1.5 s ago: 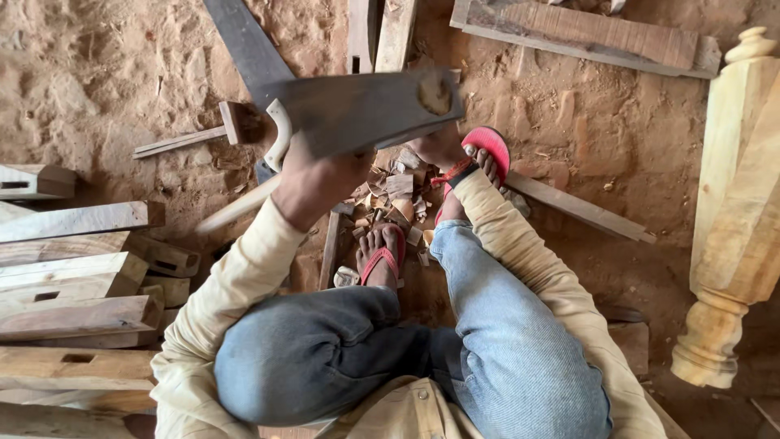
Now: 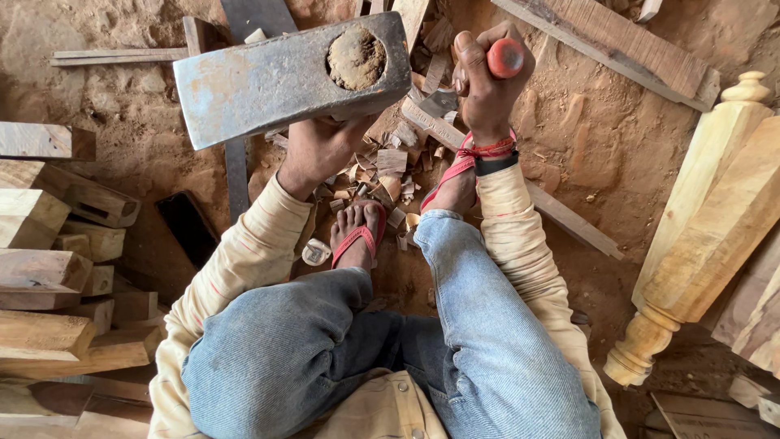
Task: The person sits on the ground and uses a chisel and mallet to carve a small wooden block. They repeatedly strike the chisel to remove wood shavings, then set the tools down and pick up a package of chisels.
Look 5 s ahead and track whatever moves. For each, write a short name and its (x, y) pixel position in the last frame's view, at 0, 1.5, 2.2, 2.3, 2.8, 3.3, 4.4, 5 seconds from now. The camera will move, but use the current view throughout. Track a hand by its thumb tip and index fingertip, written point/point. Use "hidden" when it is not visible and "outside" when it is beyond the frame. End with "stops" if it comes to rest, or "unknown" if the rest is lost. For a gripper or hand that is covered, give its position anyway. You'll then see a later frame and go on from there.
steel adze with wooden handle: (299, 83) (310, 81) (305, 79) (307, 79) (293, 84) (294, 20) (201, 112) (310, 110)
chisel with orange handle: (497, 66) (475, 65) (493, 63) (496, 67) (462, 78) (443, 83) (422, 102) (428, 102)
left hand: (375, 114)/(374, 88) (384, 116)/(385, 90) (383, 116)/(383, 89) (382, 116)/(383, 92) (376, 116)/(380, 91) (332, 45)/(337, 29) (356, 98)/(377, 70) (363, 126)/(373, 104)
right hand: (464, 37)/(478, 56) (443, 36)/(457, 57) (463, 36)/(475, 55) (465, 37)/(478, 57) (426, 56)/(441, 71) (413, 75)/(417, 78) (394, 110)/(411, 92) (395, 105)/(415, 96)

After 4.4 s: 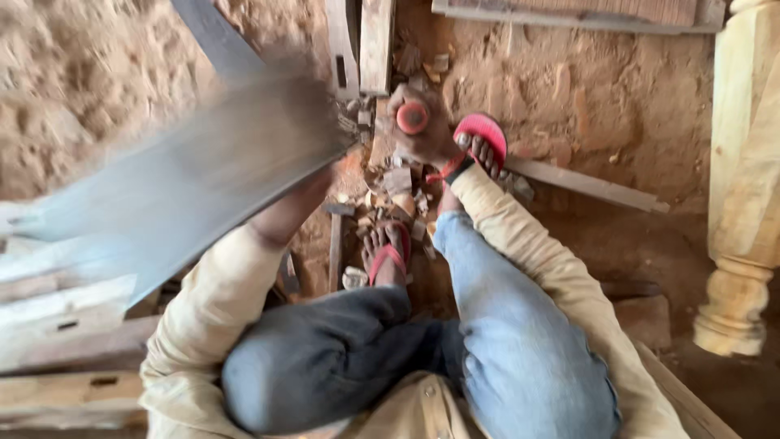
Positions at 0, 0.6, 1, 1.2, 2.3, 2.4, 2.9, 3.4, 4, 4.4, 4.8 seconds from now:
steel adze with wooden handle: (207, 183) (314, 157) (254, 160) (246, 154) (260, 149) (235, 139) (325, 81) (329, 95) (316, 78) (254, 122) (243, 125)
chisel with orange handle: (411, 119) (413, 118) (427, 103) (441, 96) (420, 83) (412, 87) (412, 104) (419, 96) (427, 87) (499, 63) (497, 53)
wooden plank with tenon end: (542, 172) (542, 172) (542, 172) (542, 172) (542, 172) (542, 172) (542, 172) (542, 172) (542, 172) (542, 172) (513, 157)
left hand: (326, 136)/(330, 110) (363, 157)/(363, 135) (335, 154)/(332, 137) (326, 137)/(323, 129) (339, 138)/(333, 119) (331, 131)/(330, 112) (363, 121)/(339, 119) (359, 133)/(341, 136) (354, 127)/(336, 107) (332, 122)/(333, 109) (319, 115)/(315, 100)
right hand: (388, 134)/(399, 114) (386, 130)/(401, 117) (394, 106)/(414, 106) (421, 78)/(436, 84) (392, 77)/(404, 81) (384, 83)/(396, 88) (386, 97)/(394, 83) (387, 106)/(395, 101) (423, 61)/(417, 81) (581, 4)/(563, 18) (538, 175)/(532, 142)

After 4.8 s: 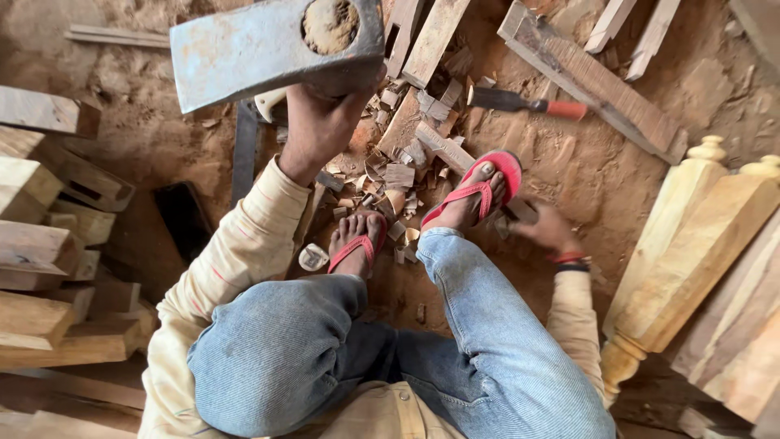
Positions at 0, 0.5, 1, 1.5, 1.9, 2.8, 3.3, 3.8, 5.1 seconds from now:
steel adze with wooden handle: (280, 51) (264, 58) (280, 69) (349, 54) (359, 85) (346, 78) (323, 76) (324, 82) (424, 92)
wooden plank with tenon end: (512, 204) (507, 178) (501, 177) (506, 183) (514, 191) (509, 200) (502, 198) (502, 201) (502, 222)
left hand: (369, 84)/(373, 66) (356, 79)/(356, 62) (372, 98)/(362, 65) (404, 112)/(409, 82) (404, 142)/(414, 108) (385, 145)/(399, 98) (380, 138)/(386, 95) (369, 148)/(362, 130) (389, 142)/(391, 115)
right hand: (507, 223)/(512, 193) (511, 204)/(529, 180) (525, 141)/(534, 124) (452, 162)/(481, 124) (451, 162)/(483, 131) (443, 164)/(463, 135) (442, 166)/(460, 139) (441, 161)/(458, 142) (435, 179)/(458, 153)

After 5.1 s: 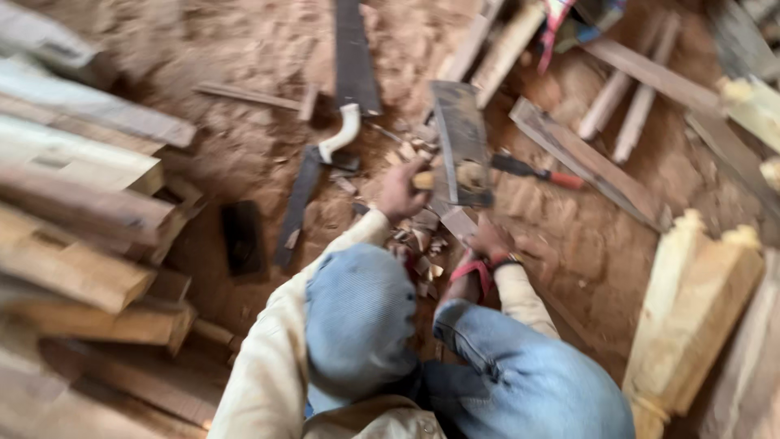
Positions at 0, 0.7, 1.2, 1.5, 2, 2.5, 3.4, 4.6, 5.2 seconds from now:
steel adze with wooden handle: (458, 149) (419, 149) (381, 160) (446, 143) (425, 194) (432, 186) (479, 171) (487, 175) (486, 165)
wooden plank with tenon end: (517, 273) (508, 283) (513, 275) (511, 279) (512, 279) (509, 282) (509, 290) stops
left hand: (427, 185)/(431, 164) (432, 198)/(426, 177) (399, 189)/(394, 179) (414, 203)/(410, 186) (403, 223)/(404, 227) (414, 218)/(414, 217) (437, 210)/(435, 217) (445, 206)/(445, 211) (446, 199)/(449, 205)
right hand: (457, 231)/(477, 213) (464, 245)/(475, 225) (464, 244)/(480, 229) (460, 245)/(478, 233) (457, 245)/(477, 229) (458, 246)/(480, 226) (457, 248)/(478, 239) stops

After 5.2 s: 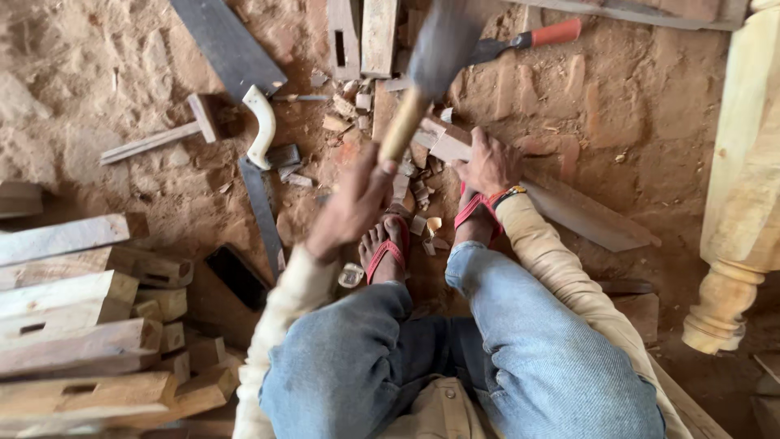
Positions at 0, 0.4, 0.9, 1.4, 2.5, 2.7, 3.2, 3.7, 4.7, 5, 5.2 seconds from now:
steel adze with wooden handle: (422, 88) (380, 41) (429, 64) (422, 119) (403, 139) (404, 136) (429, 85) (392, 64) (425, 129) (385, 53) (411, 67)
left hand: (390, 161)/(402, 160) (338, 154)/(360, 131) (378, 153)/(388, 146) (401, 161)/(404, 165) (381, 182)/(381, 187) (381, 185)/(375, 193) (391, 173)/(395, 166) (375, 154)/(383, 156) (406, 168)/(410, 162) (356, 154)/(366, 136) (379, 163)/(383, 158)
right hand: (455, 162)/(476, 139) (458, 160)/(480, 136) (456, 160)/(478, 135) (456, 156)/(476, 128) (459, 161)/(476, 128) (456, 158)/(477, 118) (459, 160)/(478, 136) stops

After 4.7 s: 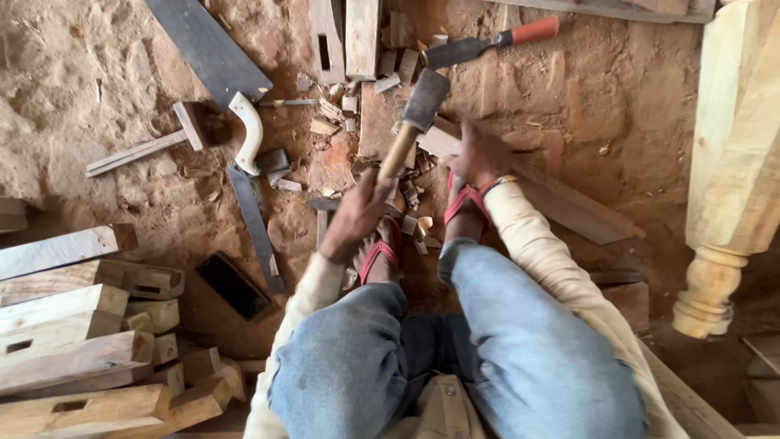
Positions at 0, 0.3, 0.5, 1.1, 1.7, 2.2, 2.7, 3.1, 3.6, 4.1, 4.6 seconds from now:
steel adze with wooden handle: (412, 128) (366, 51) (395, 66) (377, 59) (352, 54) (369, 133) (371, 130) (358, 78) (352, 64) (363, 81) (394, 90)
left hand: (394, 168)/(399, 162) (342, 151)/(351, 135) (367, 162)/(371, 157) (353, 153)/(356, 148) (331, 141)/(341, 135) (356, 187)/(356, 196) (366, 180)/(368, 190) (348, 172)/(354, 170) (341, 158)/(352, 159) (353, 158)/(362, 159) (381, 163)/(382, 174)
right hand: (449, 159)/(464, 136) (446, 158)/(466, 132) (448, 159)/(467, 135) (448, 159)/(467, 132) (451, 159)/(469, 133) (446, 161)/(465, 118) (441, 154)/(458, 125) (446, 158)/(462, 131) (446, 158)/(467, 134) (447, 160)/(466, 136) (448, 158)/(463, 128)

